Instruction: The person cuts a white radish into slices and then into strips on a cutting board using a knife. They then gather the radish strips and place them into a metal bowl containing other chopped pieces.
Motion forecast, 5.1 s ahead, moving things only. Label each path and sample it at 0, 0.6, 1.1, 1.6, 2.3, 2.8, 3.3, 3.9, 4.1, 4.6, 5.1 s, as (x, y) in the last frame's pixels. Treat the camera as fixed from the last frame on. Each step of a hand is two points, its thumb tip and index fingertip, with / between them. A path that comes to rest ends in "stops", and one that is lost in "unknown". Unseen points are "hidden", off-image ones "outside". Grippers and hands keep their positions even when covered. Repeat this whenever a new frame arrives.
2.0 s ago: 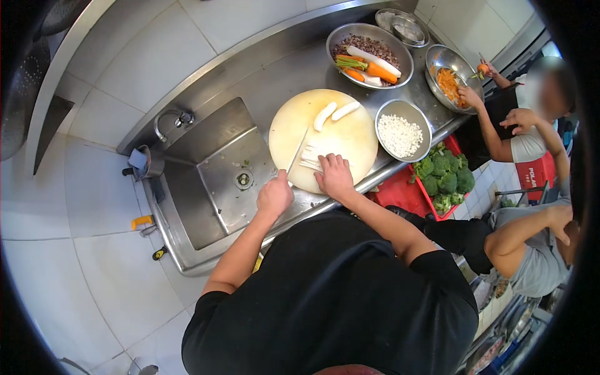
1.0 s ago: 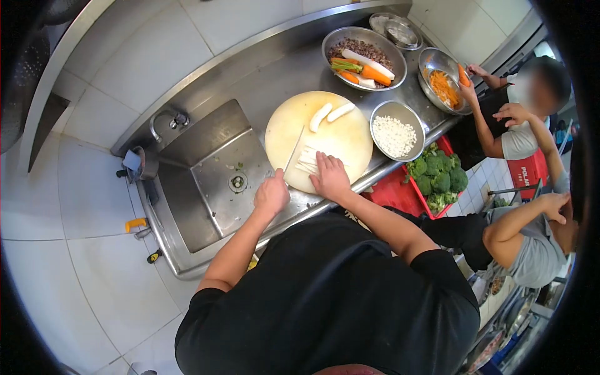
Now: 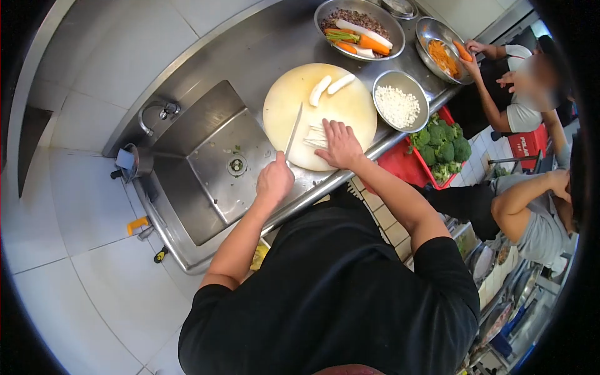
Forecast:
cleaver with wooden handle: (292, 134) (301, 143) (300, 139) (305, 140) (305, 141) (293, 138) (299, 138) (303, 135) (301, 134) (301, 135) (294, 136)
bunch of cut white radish: (318, 138) (319, 139) (325, 139) (331, 141) (331, 140) (327, 136) (325, 139) stops
left hand: (285, 165)/(281, 159) (299, 175)/(291, 169) (295, 171)/(289, 167) (297, 170)/(292, 163) (296, 166)/(293, 158) (285, 166)/(278, 157) (291, 163)/(284, 156) (294, 166)/(285, 154) (292, 160)/(284, 150) (293, 161)/(287, 149) (283, 162)/(278, 151)
right hand: (318, 149)/(327, 122) (319, 150)/(330, 126) (323, 152)/(330, 131) (330, 154)/(346, 125) (333, 156)/(342, 126) (331, 149)/(333, 122) (326, 153)/(332, 125) stops

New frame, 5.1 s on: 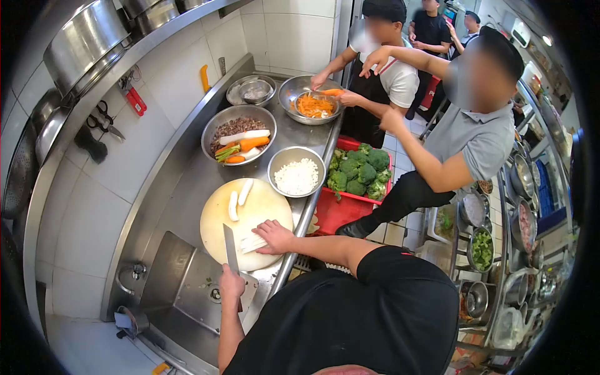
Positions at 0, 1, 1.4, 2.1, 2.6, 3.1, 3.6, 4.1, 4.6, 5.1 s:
cleaver with wooden handle: (232, 251) (233, 249) (232, 250) (231, 249) (225, 248) (234, 248) (240, 248) stops
left hand: (235, 274)/(228, 268) (238, 273)/(230, 269) (238, 273)/(229, 268) (238, 273)/(231, 268) (233, 272)/(226, 269) (241, 274)/(236, 270) (245, 271)/(240, 271) stops
right hand: (260, 251)/(255, 230) (262, 254)/(256, 228) (260, 250)/(257, 227) (261, 253)/(257, 229) (256, 252)/(252, 231) (257, 252)/(252, 229) (258, 254)/(250, 234) (257, 253)/(247, 241) stops

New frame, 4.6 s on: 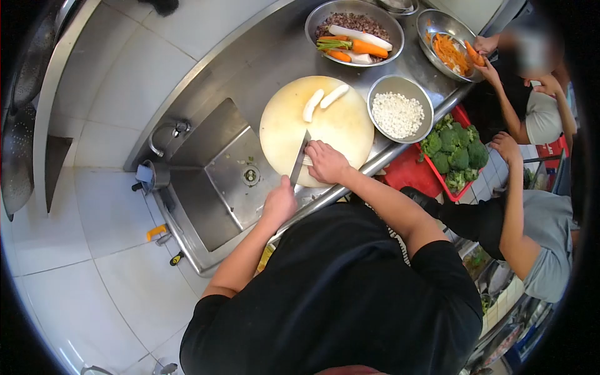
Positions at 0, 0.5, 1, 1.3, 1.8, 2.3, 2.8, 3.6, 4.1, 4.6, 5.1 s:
cleaver with wooden handle: (300, 158) (298, 159) (302, 161) (306, 151) (309, 151) (311, 152) (315, 153) (324, 153) (328, 155) (331, 159) (310, 154)
bunch of cut white radish: (308, 159) (310, 160) (314, 162) (315, 161) (317, 163) (320, 163) (324, 162) (325, 160) (327, 160) (327, 161) (315, 156)
left hand: (291, 189)/(286, 184) (289, 190)/(284, 187) (292, 190)/(287, 184) (297, 178)/(291, 173) (299, 179)/(293, 175) (301, 183)/(295, 178) (304, 184)/(298, 179) (315, 183)/(309, 180) (319, 183)/(313, 179) (321, 189)/(315, 186) (302, 181)/(295, 176)
right hand: (312, 168)/(308, 152) (314, 167)/(311, 154) (316, 168)/(314, 156) (316, 168)/(315, 156) (318, 168)/(318, 155) (322, 170)/(322, 155) (327, 170)/(326, 155) (331, 172)/(331, 158) (335, 172)/(335, 158) (338, 175)/(338, 160) (324, 166)/(328, 151)

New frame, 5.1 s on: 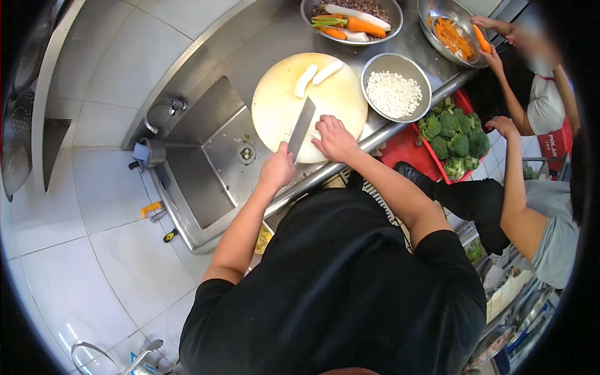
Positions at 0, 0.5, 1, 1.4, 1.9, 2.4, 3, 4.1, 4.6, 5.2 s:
cleaver with wooden handle: (301, 128) (305, 134) (307, 130) (312, 134) (312, 137) (315, 139) (323, 136) (324, 138) (329, 137) (313, 127)
left hand: (291, 155)/(285, 151) (292, 163)/(288, 159) (294, 160)/(289, 156) (300, 163)/(295, 160) (300, 167)/(294, 162) (304, 167)/(297, 164) (311, 166)/(304, 164) (312, 168)/(305, 164) (317, 166)/(310, 163) (291, 154)/(290, 146)
right hand: (315, 142)/(319, 126) (318, 146)/(323, 123) (321, 139)/(323, 129) (322, 138)/(322, 132) (325, 138)/(324, 134) (328, 137)/(329, 134) (332, 137)/(332, 134) (335, 139)/(335, 134) (337, 140)/(338, 136) (338, 130)/(344, 119)

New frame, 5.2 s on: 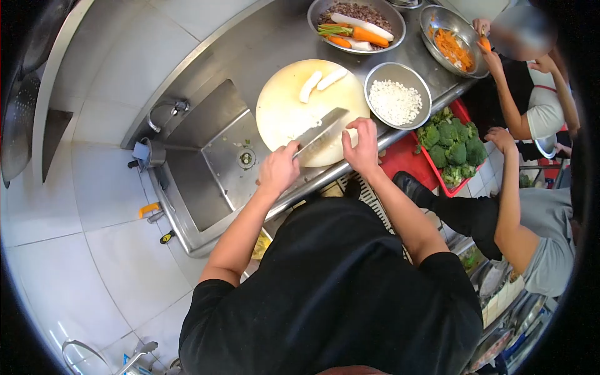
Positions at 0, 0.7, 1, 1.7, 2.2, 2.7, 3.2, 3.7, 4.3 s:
cleaver with wooden handle: (318, 131) (257, 119) (287, 136) (296, 142) (302, 135) (375, 96) (382, 105) (353, 112) (251, 138)
bunch of cut white radish: (310, 132) (304, 128) (307, 138) (303, 128) (308, 117) (389, 81) (401, 83) hidden hidden
left hand: (295, 157)/(294, 149) (233, 147)/(236, 131) (267, 161)/(268, 150) (295, 162)/(297, 166) (305, 156)/(306, 159) (370, 117)/(368, 119) (372, 123)/(370, 120) (344, 129)/(342, 132) (247, 157)/(249, 161)
right hand: (342, 135)/(348, 124) (316, 131)/(339, 110) (301, 150)/(330, 113) (293, 140)/(309, 114) (298, 126)/(311, 106) (377, 82)/(398, 76) (395, 80)/(409, 76) (369, 77)/(376, 64) (301, 119)/(318, 94)

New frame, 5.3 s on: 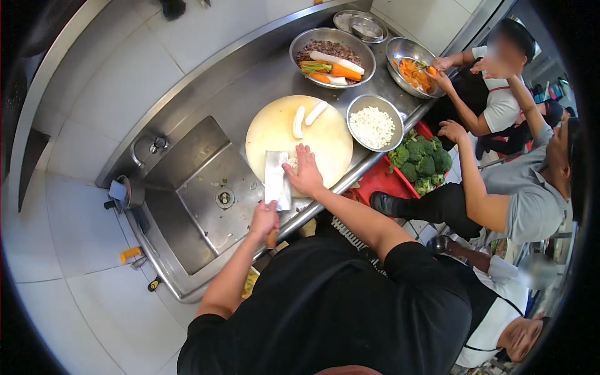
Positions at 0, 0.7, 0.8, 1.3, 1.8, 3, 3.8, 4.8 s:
cleaver with wooden handle: (277, 181) (364, 129) (361, 129) (262, 158) (262, 160) (260, 160) (296, 173) (288, 172)
peeled white radish piece: (316, 112) (316, 112) (316, 112) (313, 114) (308, 161) (309, 151) (317, 163) hidden
left hand: (276, 201)/(276, 202) (360, 150)/(357, 153) (351, 152)/(348, 155) (262, 182)/(253, 180) (263, 183)/(255, 181) (256, 184)/(250, 182) (296, 197)/(288, 197) (293, 196)/(288, 198)
right hand: (284, 165)/(300, 146) (372, 108)/(376, 107) (380, 110)/(382, 110) (324, 111)/(314, 104) (316, 166)/(311, 157) (306, 153)/(302, 143) (325, 165)/(323, 159) (309, 138)/(304, 110)

